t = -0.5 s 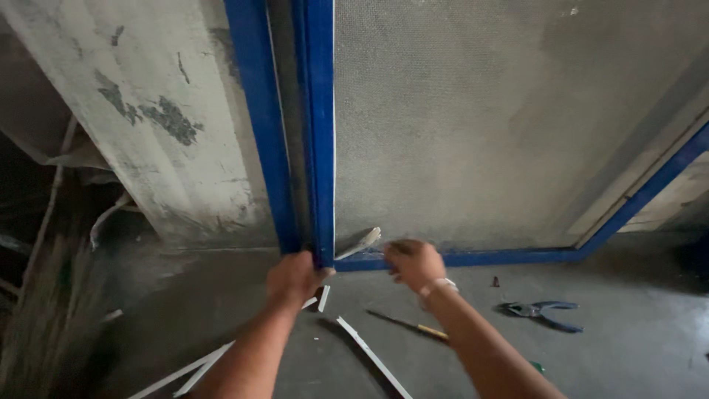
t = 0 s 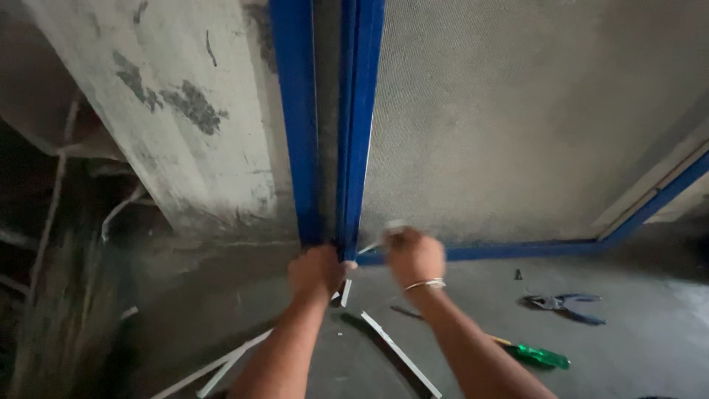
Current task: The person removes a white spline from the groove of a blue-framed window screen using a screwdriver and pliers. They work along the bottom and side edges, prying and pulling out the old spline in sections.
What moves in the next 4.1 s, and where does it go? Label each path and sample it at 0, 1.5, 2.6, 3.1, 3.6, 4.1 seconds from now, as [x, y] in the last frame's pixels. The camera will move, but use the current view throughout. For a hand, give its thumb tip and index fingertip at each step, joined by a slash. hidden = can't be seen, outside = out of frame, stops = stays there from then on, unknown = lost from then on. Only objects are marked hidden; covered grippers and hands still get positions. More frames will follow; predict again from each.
blue-framed window screen: [521, 94] [535, 86] [546, 51] outside [367, 53] [366, 82]
left hand: [354, 265]/[332, 262] [277, 303]/[269, 298] [319, 75]/[314, 73] [335, 181]/[336, 176] [351, 249]/[351, 260] [443, 305]/[430, 275]
right hand: [401, 233]/[402, 242] [393, 321]/[389, 306] outside outside [689, 16]/outside [505, 343]/[503, 327]

